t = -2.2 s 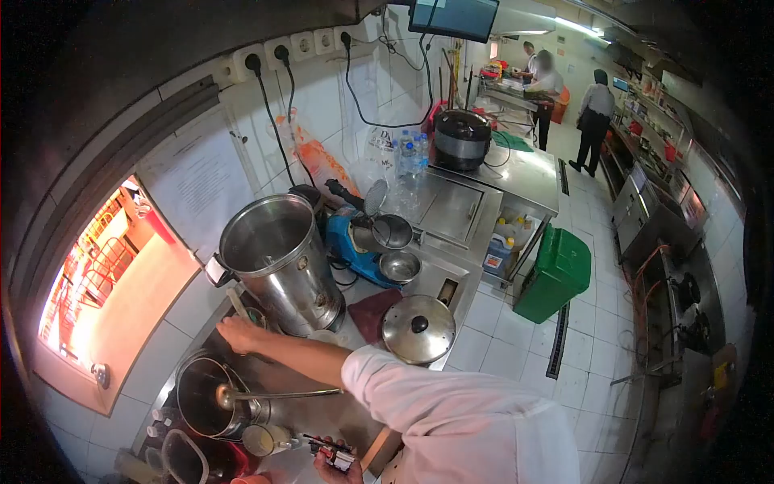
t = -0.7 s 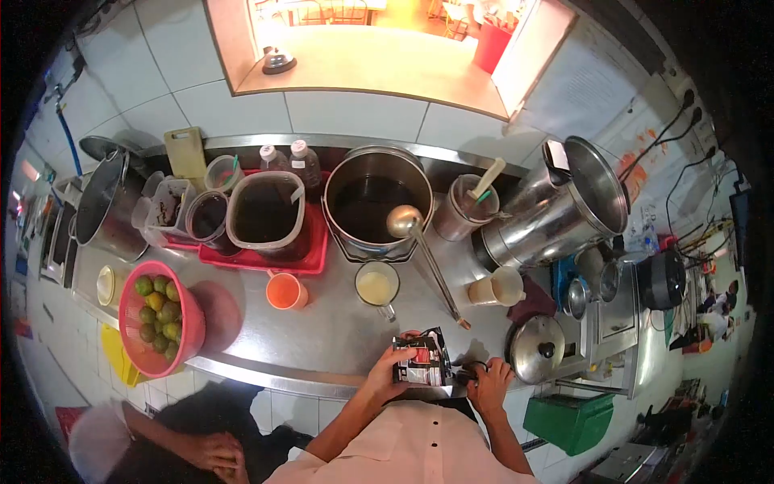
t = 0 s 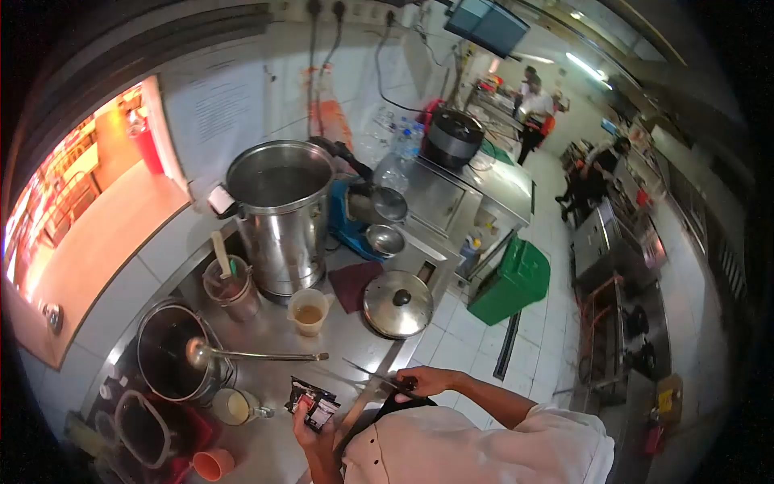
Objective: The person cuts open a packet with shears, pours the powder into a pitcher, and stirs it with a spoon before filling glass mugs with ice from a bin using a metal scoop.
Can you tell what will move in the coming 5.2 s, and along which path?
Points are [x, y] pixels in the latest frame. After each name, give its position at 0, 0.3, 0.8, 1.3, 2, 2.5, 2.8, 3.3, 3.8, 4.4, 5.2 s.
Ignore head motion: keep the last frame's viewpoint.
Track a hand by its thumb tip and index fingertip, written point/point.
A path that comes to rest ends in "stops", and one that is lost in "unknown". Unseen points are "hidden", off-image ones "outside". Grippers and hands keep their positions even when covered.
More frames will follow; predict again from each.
black powder packet: [312, 404] [321, 382] [332, 364] [328, 368] [345, 390] [329, 420] [350, 394] [439, 289] [354, 291] [309, 308] [307, 308]
black-handled shears: [389, 381] [391, 383] [390, 372] [388, 377] [360, 379] [349, 380] [337, 361] [349, 367] stops
left hand: [299, 404]/[302, 395] [310, 383]/[312, 375] [323, 365]/[314, 357] [322, 368]/[313, 362] [338, 385]/[342, 380] [315, 410]/[318, 406] [334, 385]/[335, 376] [429, 290]/[430, 282] [360, 307]/[348, 305] [323, 310]/[340, 300] [327, 311]/[317, 317]
right hand: [398, 399]/[400, 390] [399, 407]/[402, 389] [390, 404]/[404, 377] [386, 405]/[407, 384] [379, 406]/[391, 388] [376, 391]/[379, 381] [376, 371]/[374, 363] [449, 303]/[438, 285] [358, 282]/[360, 281] [299, 309]/[302, 295] [291, 312]/[299, 287]

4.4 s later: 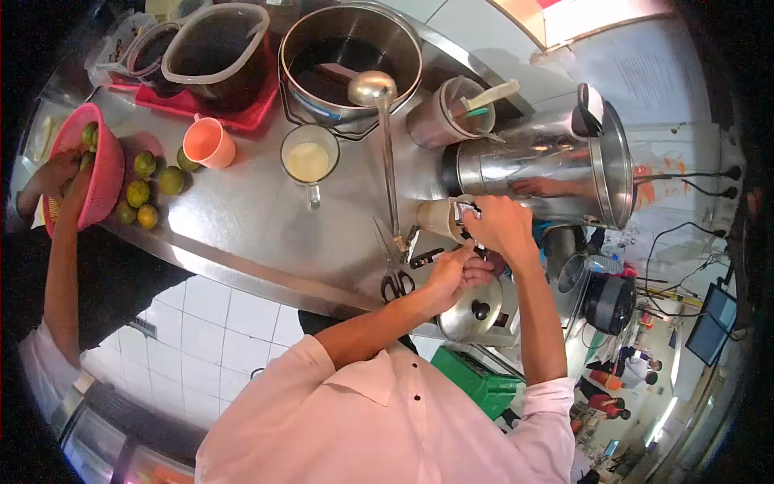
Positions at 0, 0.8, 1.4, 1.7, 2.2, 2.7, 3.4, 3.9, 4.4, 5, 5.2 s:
black powder packet: [469, 224] [469, 226] [465, 218] [454, 219] [461, 212] [459, 209] [471, 207] [463, 195] [457, 195] [465, 196] [463, 199]
left hand: [471, 241]/[484, 257] [477, 250]/[463, 237] [476, 240]/[461, 235] [473, 242]/[465, 226] [478, 244]/[468, 234] [474, 238]/[471, 214] [471, 235]/[470, 221] [472, 222]/[463, 216] [468, 218]/[459, 211] [479, 222]/[471, 213] [476, 220]/[467, 211]
right hand: [470, 215]/[482, 212] [464, 206]/[486, 204] [482, 216]/[483, 221] [476, 207]/[485, 203] [491, 221]/[486, 227] [480, 226]/[492, 221] [487, 226]/[494, 227] [485, 222]/[489, 221] [482, 216]/[485, 215] [490, 217]/[489, 214] [490, 221]/[491, 222]

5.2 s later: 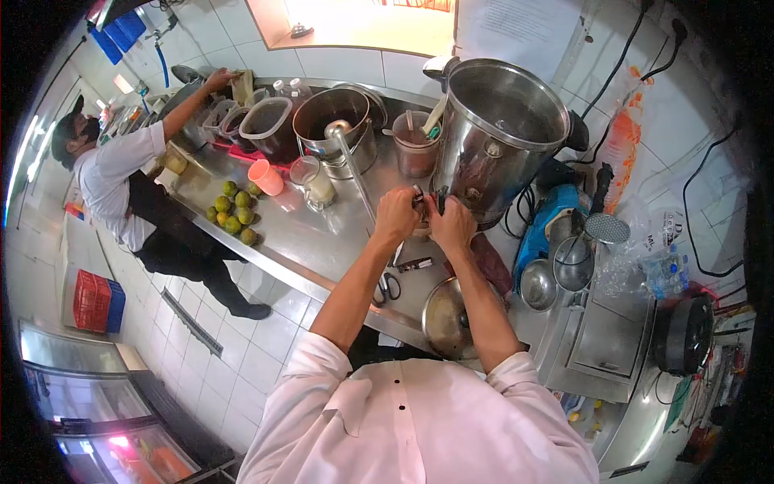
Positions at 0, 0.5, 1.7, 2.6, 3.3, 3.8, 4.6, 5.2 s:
black powder packet: [428, 201] [414, 208] [418, 268] stops
small translucent plastic pitcher: [421, 225] [421, 225] [421, 225] [411, 217] [400, 213] [405, 221] stops
round steel lid with black knob: [458, 318] [458, 318] [518, 49] [509, 92] stops
metal spoon: hidden hidden hidden hidden [380, 120] [389, 203] [388, 193] [394, 187]
left hand: [422, 205]/[414, 199] [410, 215]/[407, 205] [365, 277]/[362, 247] [406, 236]/[394, 196] [396, 226]/[388, 189] stops
right hand: [427, 198]/[442, 207] [405, 221]/[427, 201] [521, 42]/[534, 26] [393, 114]/[398, 114] [381, 124]/[380, 116] [386, 205]/[393, 205] [382, 193]/[389, 196] [400, 184]/[408, 185]

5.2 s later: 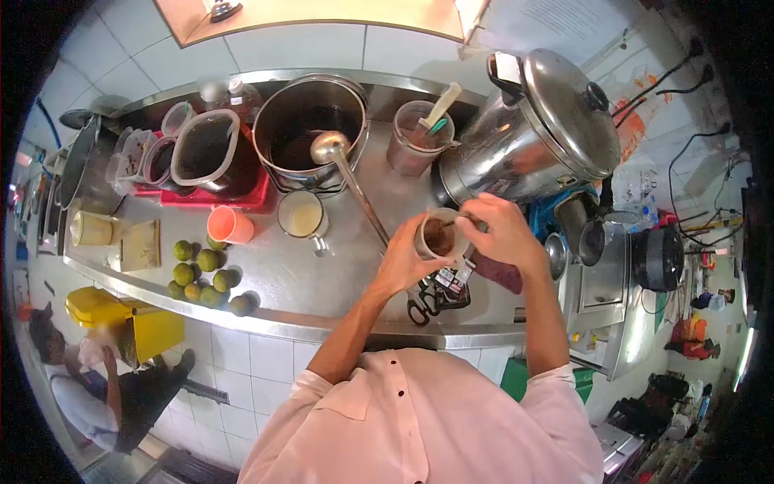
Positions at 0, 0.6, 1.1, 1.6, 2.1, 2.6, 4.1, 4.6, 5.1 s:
small translucent plastic pitcher: [440, 237] [437, 251] [429, 258] [422, 259] [431, 257] [449, 253] [448, 261] [418, 261] [419, 250]
metal spoon: [452, 224] [453, 251] [447, 265] [446, 260] [457, 256] [467, 237] [480, 256] [453, 242] [460, 249]
left hand: [449, 264]/[428, 215] [446, 285]/[429, 230] [435, 292]/[416, 235] [433, 288]/[412, 231] [440, 289]/[423, 229] [453, 286]/[438, 224] [458, 296]/[438, 222] [430, 303]/[399, 219] [431, 291]/[409, 209]
right hand: [463, 222]/[466, 217] [459, 248]/[463, 245] [450, 263]/[449, 254] [448, 268]/[453, 263] [455, 257]/[456, 252] [478, 240]/[483, 235] [476, 257]/[489, 252] [445, 231]/[460, 230] [451, 241]/[468, 242]

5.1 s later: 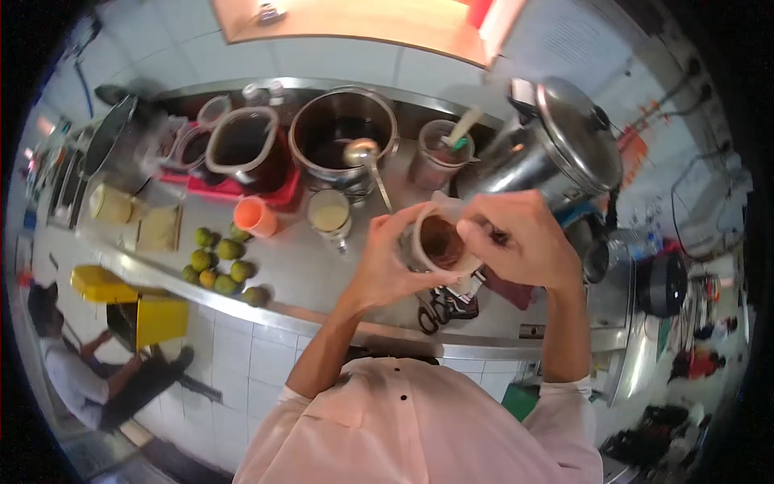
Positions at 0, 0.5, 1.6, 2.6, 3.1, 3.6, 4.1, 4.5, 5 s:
small translucent plastic pitcher: [440, 241] [450, 252] [357, 250] [298, 104] [410, 34] [360, 63] [341, 197] [351, 226] [403, 216]
metal spoon: [479, 232] hidden [360, 225] [354, 65] outside outside [331, 169] [374, 194] [429, 236]
left hand: [448, 280]/[433, 205] [457, 288]/[444, 216] [375, 302]/[334, 214] [199, 72]/[286, 23] outside [229, 2]/outside [338, 289]/[325, 111] [352, 306]/[326, 173] [412, 269]/[381, 177]
right hand: [471, 224]/[486, 227] [505, 232]/[520, 233] [355, 210]/[372, 208] unknown

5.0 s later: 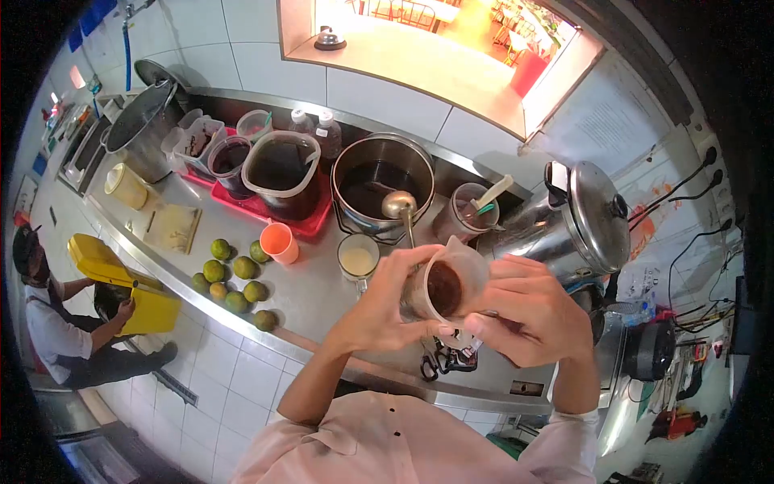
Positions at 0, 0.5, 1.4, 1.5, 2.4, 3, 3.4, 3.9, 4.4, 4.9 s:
small translucent plastic pitcher: [449, 286] [401, 304] [351, 329] [348, 323] [330, 320] [331, 318] [365, 320] [443, 320] [498, 318] [517, 320]
metal spoon: [481, 315] [426, 290] [360, 319] [358, 335] [336, 321] [341, 308] [377, 326] [478, 323] [549, 311] [585, 325]
left hand: [448, 333]/[435, 247] [409, 335]/[395, 273] [352, 353]/[347, 301] [350, 351]/[343, 301] [336, 345]/[324, 298] [337, 343]/[322, 296] [365, 348]/[354, 297] [443, 346]/[436, 297] [498, 350]/[495, 297] [517, 355]/[512, 296]
right hand: [471, 319]/[478, 313] [427, 295]/[438, 296] [354, 326]/[360, 325] [351, 332]/[355, 330] [336, 323]/[340, 320] [344, 309]/[349, 307] [378, 323]/[389, 326] [486, 322]/[492, 325] [557, 310]/[560, 310] [602, 343]/[607, 330]

